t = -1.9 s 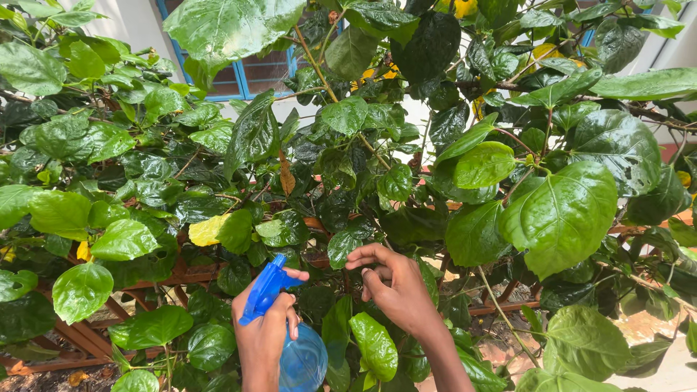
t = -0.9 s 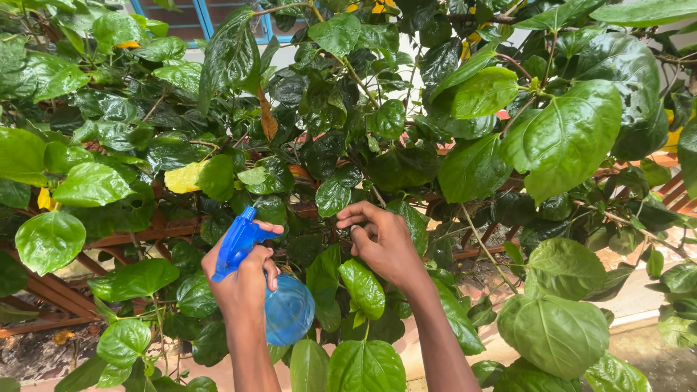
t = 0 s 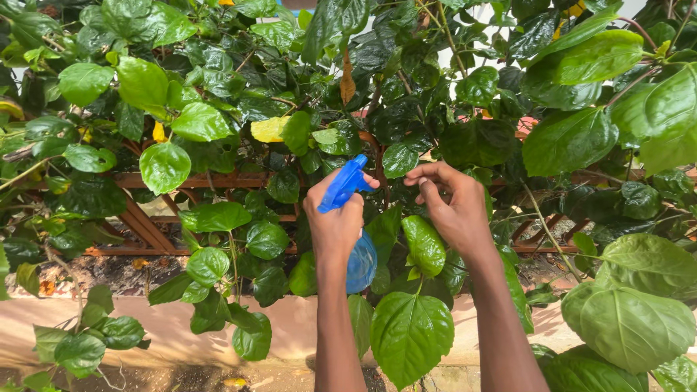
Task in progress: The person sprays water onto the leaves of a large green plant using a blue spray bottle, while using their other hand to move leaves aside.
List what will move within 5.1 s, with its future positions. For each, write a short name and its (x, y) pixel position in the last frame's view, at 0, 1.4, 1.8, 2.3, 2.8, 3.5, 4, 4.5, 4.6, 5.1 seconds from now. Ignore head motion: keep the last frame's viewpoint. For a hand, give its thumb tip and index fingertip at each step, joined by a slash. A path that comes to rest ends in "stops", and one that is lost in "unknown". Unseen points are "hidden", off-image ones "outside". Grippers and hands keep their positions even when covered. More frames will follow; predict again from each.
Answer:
blue spray bottle: (355, 240) (382, 205) (392, 208) (393, 209) (383, 210) (375, 213) (383, 210) (373, 205) (371, 206) (435, 193)
left hand: (350, 198)/(367, 178) (377, 154)/(391, 138) (383, 160)/(398, 142) (383, 166)/(399, 148) (372, 166)/(382, 144) (364, 166)/(371, 146) (375, 163)/(383, 142) (367, 159)/(372, 139) (366, 156)/(370, 139) (443, 134)/(446, 111)
right hand: (423, 183)/(413, 175) (439, 189)/(427, 182) (444, 187)/(432, 179) (447, 186)/(434, 179) (439, 189)/(427, 182) (423, 203)/(412, 194) (433, 194)/(421, 186) (435, 193)/(424, 186) (438, 191)/(426, 183) (434, 200)/(447, 115)

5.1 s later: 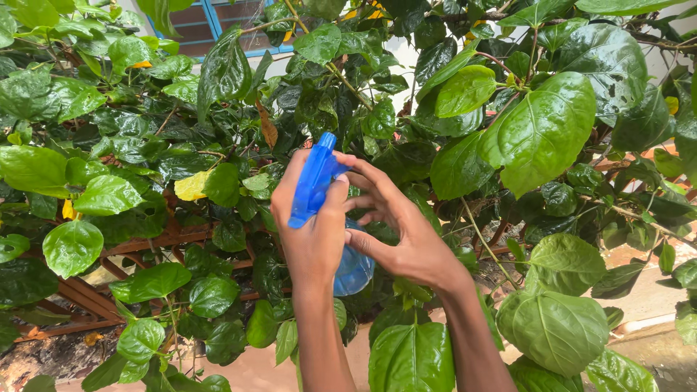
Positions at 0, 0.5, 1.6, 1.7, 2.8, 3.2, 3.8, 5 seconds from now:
blue spray bottle: (342, 234) (376, 204) (448, 222) (448, 227) (447, 249) (461, 265) (436, 275) (390, 285)
left hand: (339, 178)/(337, 157) (433, 167)/(396, 145) (377, 184)/(417, 210) (372, 189)/(406, 223) (390, 258)/(360, 238) (369, 232)/(345, 213) (372, 189)/(366, 182) (380, 235)/(347, 168)
right hand: (340, 243)/(343, 158) (373, 227)/(372, 203) (432, 195)/(441, 142) (429, 200)/(437, 148) (426, 209)/(426, 173) (446, 236)/(435, 207) (417, 244)/(398, 214) (361, 234)/(359, 216)

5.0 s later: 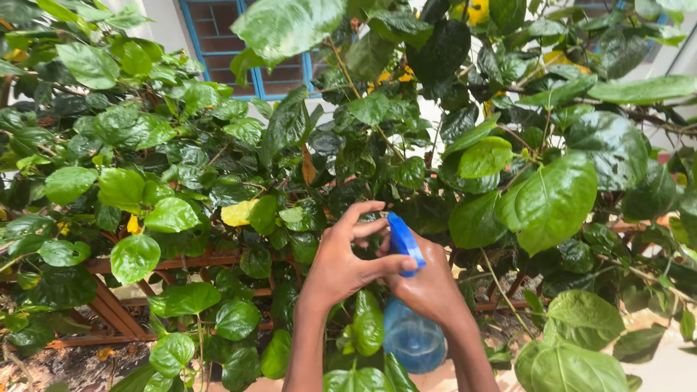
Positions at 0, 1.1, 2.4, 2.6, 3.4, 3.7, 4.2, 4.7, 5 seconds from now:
blue spray bottle: (412, 314) (442, 290) (581, 109) outside (537, 123) (544, 130) (547, 130) (569, 101) (604, 77)
left hand: (408, 265)/(380, 205) (399, 193)/(386, 172) (379, 115)/(367, 100) (378, 96)/(364, 104) (389, 115)/(380, 91) (381, 110)/(363, 88) (374, 94)/(355, 81) (401, 61)/(366, 80) (420, 32)/(386, 55)
right hand: (387, 265)/(386, 248) (424, 246)/(426, 225) (607, 55)/outside outside (480, 102)/(464, 91) (482, 108)/(468, 101) (488, 109)/(471, 100) (520, 64)/(508, 53) (555, 33)/(540, 25)

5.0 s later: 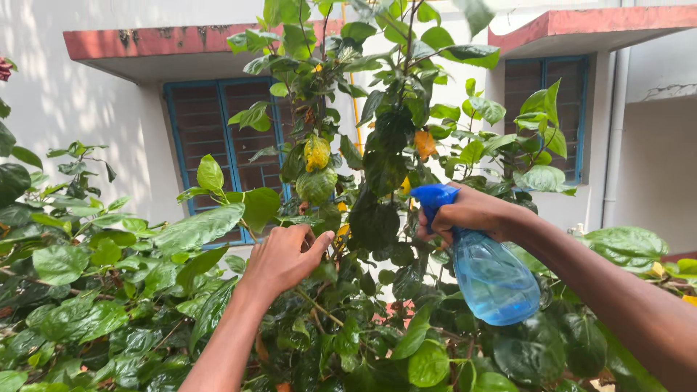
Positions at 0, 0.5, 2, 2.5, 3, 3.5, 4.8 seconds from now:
blue spray bottle: (485, 261) (546, 241) (680, 230) (650, 233) (598, 230) (556, 173) (583, 148)
left hand: (330, 235)/(309, 249) (377, 222)/(363, 222) (446, 197)/(438, 196) (434, 195)/(428, 194) (426, 191)/(418, 190) (384, 81)/(366, 75) (434, 84)/(435, 74)
right hand: (437, 229)/(425, 222) (490, 214)/(479, 208) (604, 195)/(603, 194) (572, 198)/(568, 195) (536, 199)/(527, 195) (504, 133)/(485, 127) (534, 107)/(518, 99)

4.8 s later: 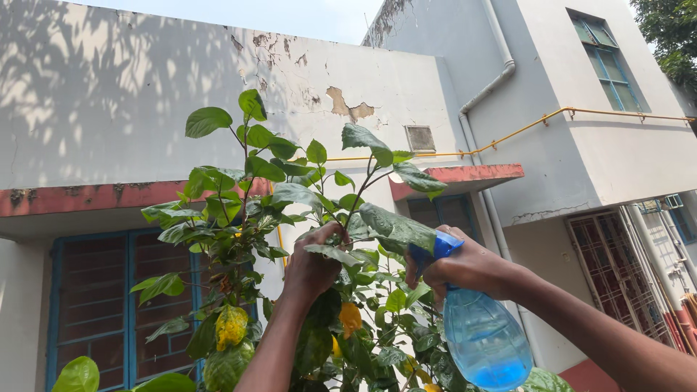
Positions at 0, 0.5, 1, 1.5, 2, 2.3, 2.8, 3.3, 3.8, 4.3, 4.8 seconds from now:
blue spray bottle: (478, 318) (484, 304) (450, 263) (424, 254) (436, 271) (447, 277) (449, 261) (444, 247) (451, 266) (463, 285) (464, 300)
left hand: (343, 252)/(342, 243) (288, 255)/(279, 242) (285, 245)/(283, 239) (291, 247)/(290, 242) (293, 250)/(294, 241) (298, 251)/(295, 242) (300, 247)/(298, 236) (301, 257)/(294, 251) (290, 244)/(290, 237) (295, 246)/(291, 237) (290, 244)/(280, 225)
right hand: (429, 282)/(414, 273) (438, 266)/(412, 245) (408, 222)/(379, 206) (374, 209)/(352, 205) (384, 231)/(364, 226) (393, 241)/(373, 237) (405, 215)/(382, 205) (402, 197)/(378, 188) (395, 232)/(373, 223) (405, 247)/(385, 240) (407, 265)/(391, 256)

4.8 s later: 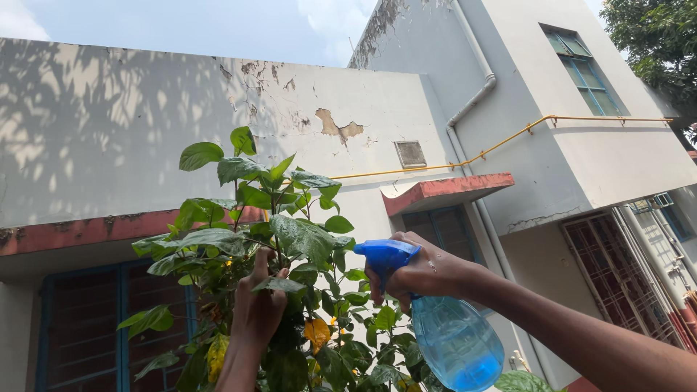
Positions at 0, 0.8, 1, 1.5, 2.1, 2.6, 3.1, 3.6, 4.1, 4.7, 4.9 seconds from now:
blue spray bottle: (446, 321) (445, 339) (450, 345) (456, 362) outside outside outside outside outside outside outside
left hand: (282, 273)/(271, 256) (305, 318)/(290, 268) (297, 308)/(281, 269) (307, 315)/(282, 309) (317, 336)/(271, 302) (296, 377)/(295, 329) outside/(205, 375) outside outside outside outside
right hand: (391, 291)/(375, 282) (391, 307)/(369, 279) (394, 313)/(372, 291) (401, 333)/(384, 326) (393, 376)/(384, 363) (373, 379)/(372, 380) outside outside outside outside outside

